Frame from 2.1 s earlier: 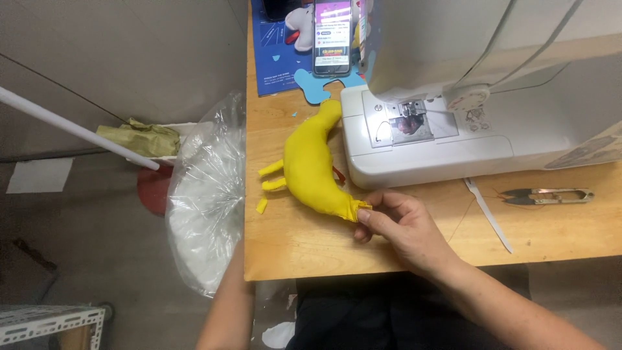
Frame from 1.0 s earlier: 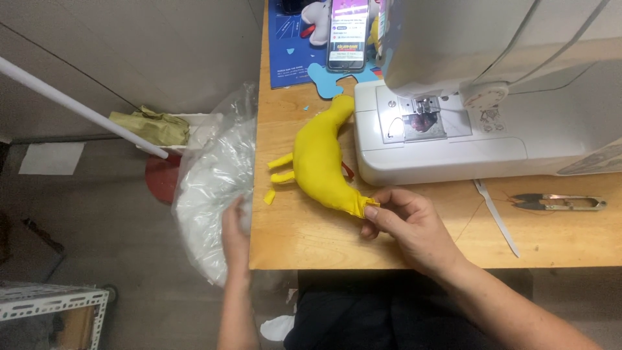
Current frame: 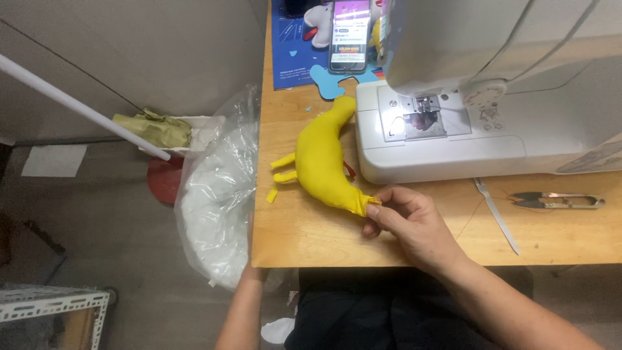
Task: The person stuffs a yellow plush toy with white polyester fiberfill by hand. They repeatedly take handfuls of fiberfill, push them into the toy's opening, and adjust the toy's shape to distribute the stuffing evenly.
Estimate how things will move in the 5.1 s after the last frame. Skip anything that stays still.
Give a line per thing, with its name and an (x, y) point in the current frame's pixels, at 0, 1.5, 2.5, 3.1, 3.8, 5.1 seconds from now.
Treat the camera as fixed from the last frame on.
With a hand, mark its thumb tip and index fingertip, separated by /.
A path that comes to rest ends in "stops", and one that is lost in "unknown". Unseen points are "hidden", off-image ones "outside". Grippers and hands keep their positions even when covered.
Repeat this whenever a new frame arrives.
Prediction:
yellow plush toy: (320, 160) (321, 154) (327, 144) (328, 142) (324, 152) (323, 148)
handful of white fiberfill: hidden (311, 211) (309, 220) (313, 224) (309, 234) (348, 229)
white paper scrap: hidden hidden (326, 243) (260, 307) hidden hidden
left hand: (270, 206)/(261, 200) (306, 216)/(282, 179) (321, 237)/(309, 231) (264, 305)/(271, 298) (294, 247)/(310, 224) (324, 224)/(340, 214)
right hand: (370, 209)/(367, 209) (360, 207)/(352, 203) (351, 201)/(335, 185) (351, 201)/(335, 184) (358, 211)/(356, 210) (358, 218)/(357, 216)

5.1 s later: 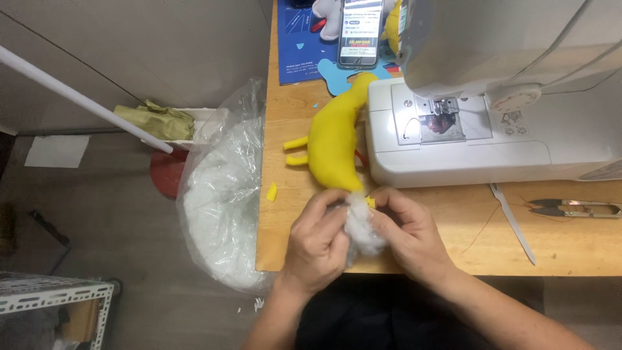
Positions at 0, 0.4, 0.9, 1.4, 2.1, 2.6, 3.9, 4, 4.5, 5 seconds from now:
yellow plush toy: (333, 141) (340, 139) (337, 136) (337, 135) (346, 132) (346, 132) (341, 130) (341, 129) (345, 128) (346, 131)
handful of white fiberfill: (361, 227) (359, 231) (356, 225) (359, 221) (348, 215) (357, 220) (339, 204) (337, 203) (345, 237) (353, 234)
left hand: (335, 222)/(352, 211) (353, 217)/(349, 210) (344, 206)/(346, 213) (340, 205)/(351, 215) (338, 220)/(336, 208) (346, 208)/(355, 220) (331, 203)/(332, 188) (333, 204)/(324, 181) (334, 234)/(341, 184) (353, 214)/(342, 205)
right hand: (369, 215)/(368, 213) (368, 222)/(360, 221) (367, 219)/(366, 220) (371, 210)/(369, 215) (368, 212)/(367, 220) (370, 212)/(366, 217) (355, 216)/(354, 221) (358, 214)/(355, 219) (364, 210)/(363, 211) (368, 215)/(365, 221)

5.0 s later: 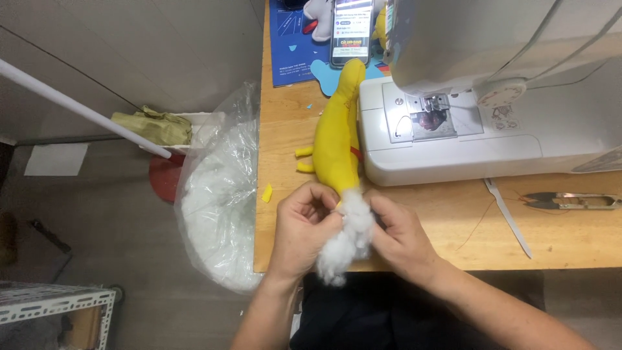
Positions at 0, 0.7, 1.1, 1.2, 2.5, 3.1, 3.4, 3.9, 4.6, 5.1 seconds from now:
yellow plush toy: (336, 134) (331, 133) (337, 126) (332, 130) (329, 132) (328, 133) (328, 137) (329, 131) (324, 136) (332, 130)
handful of white fiberfill: (346, 236) (350, 230) (347, 226) (341, 227) (333, 228) (345, 228) (339, 231) (334, 232) (328, 225) (327, 231)
left hand: (345, 216)/(334, 207) (337, 208)/(341, 215) (335, 216)/(337, 204) (332, 216)/(325, 191) (329, 265)/(318, 188) (342, 225)/(330, 213) (334, 214)/(326, 194) (325, 218)/(337, 195) (326, 216)/(325, 202) (311, 214)/(315, 205)
right hand: (361, 217)/(359, 222) (361, 212)/(360, 219) (364, 208)/(361, 215) (361, 210)/(361, 216) (362, 210)/(364, 215) (356, 217)/(356, 221) (356, 221)/(359, 227) (352, 221)/(354, 225) (342, 226)/(353, 235) (353, 218)/(354, 220)

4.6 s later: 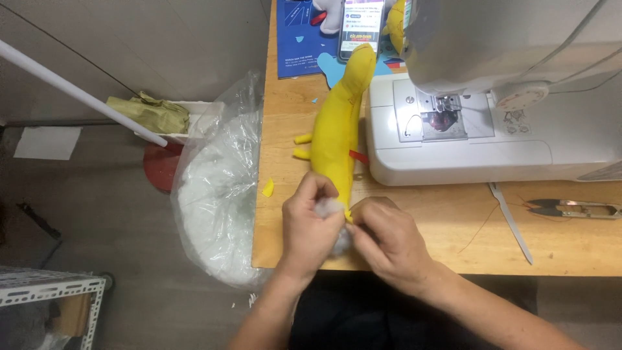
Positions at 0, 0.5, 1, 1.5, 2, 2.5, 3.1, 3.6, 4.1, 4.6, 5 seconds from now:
yellow plush toy: (335, 130) (343, 125) (343, 129) (344, 121) (343, 121) (345, 116) (346, 114) (345, 120) (340, 129) (305, 188) (304, 187)
handful of white fiberfill: (335, 222) (335, 228) (342, 234) (349, 219) (350, 213) (358, 210) (356, 202) (355, 206) (359, 216) (363, 225) (380, 220)
left hand: (333, 213)/(333, 198) (320, 210)/(324, 201) (338, 210)/(335, 194) (329, 227)/(334, 187) (354, 204)/(336, 197) (337, 199)/(357, 206) (348, 216)/(340, 200) (342, 207)/(361, 201) (333, 205)/(334, 204) (336, 231)/(339, 202) (330, 217)/(342, 202)
right hand: (350, 224)/(361, 233) (361, 216)/(362, 219) (357, 223)/(366, 229) (370, 210)/(366, 216) (362, 219)/(364, 222) (369, 211)/(367, 216) (368, 208)/(365, 217) (369, 211)/(367, 221) (360, 215)/(359, 226) (384, 218)/(389, 224) (375, 227)/(363, 203)

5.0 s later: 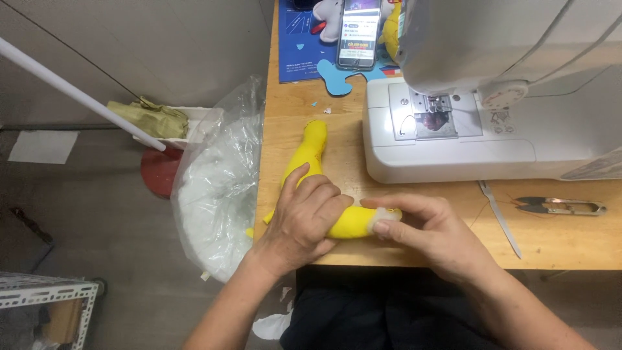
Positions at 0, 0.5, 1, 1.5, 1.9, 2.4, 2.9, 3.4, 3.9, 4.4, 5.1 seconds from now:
yellow plush toy: (309, 190) (316, 187) (316, 182) (323, 181) (319, 181) (319, 180) (317, 174) (319, 175) (317, 166) (320, 161) (344, 146)
handful of white fiberfill: (382, 222) (385, 230) (385, 220) (382, 224) (377, 217) (378, 200) (378, 203) (378, 205) (369, 215) hidden hidden
left hand: (334, 219)/(346, 204) (343, 222)/(357, 208) (345, 219)/(359, 201) (364, 223)/(366, 205) (367, 220)/(357, 196) (369, 220)/(357, 196) (373, 223)/(360, 194) (375, 224)/(364, 189) (345, 219)/(355, 194) (338, 220)/(339, 207) (320, 215)/(324, 201)
right hand: (378, 229)/(365, 206) (376, 227)/(374, 211) (383, 215)/(377, 210) (372, 223)/(374, 210) (395, 233)/(386, 226) (378, 235)/(375, 206) (356, 238)/(350, 217) (381, 219)/(378, 211) (374, 214)/(380, 221) (353, 236)/(353, 240) (337, 235)/(338, 233)

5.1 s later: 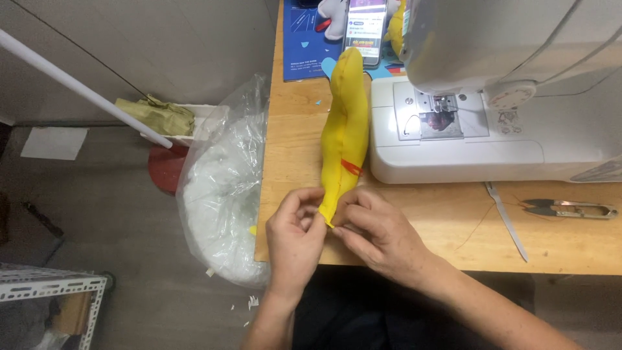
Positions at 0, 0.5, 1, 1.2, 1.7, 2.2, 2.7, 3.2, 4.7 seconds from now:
yellow plush toy: (344, 141) (314, 166) (306, 172) (322, 193) (330, 194) (320, 192) (314, 191) (323, 206) (355, 215)
left hand: (320, 210)/(324, 196) (330, 228)/(322, 210) (342, 233)/(323, 179) (371, 229)/(362, 179) (375, 233)/(383, 186) (377, 235)/(382, 196) (370, 239)/(378, 199) (380, 250)/(376, 210) (367, 261)/(360, 201)
right hand: (336, 230)/(337, 228) (336, 215)/(339, 195) (359, 205)/(354, 190) (379, 204)/(375, 193) (394, 212)/(410, 200) (400, 210)/(391, 210) (372, 226)/(363, 224) (416, 216)/(417, 208) (446, 199)/(432, 188)

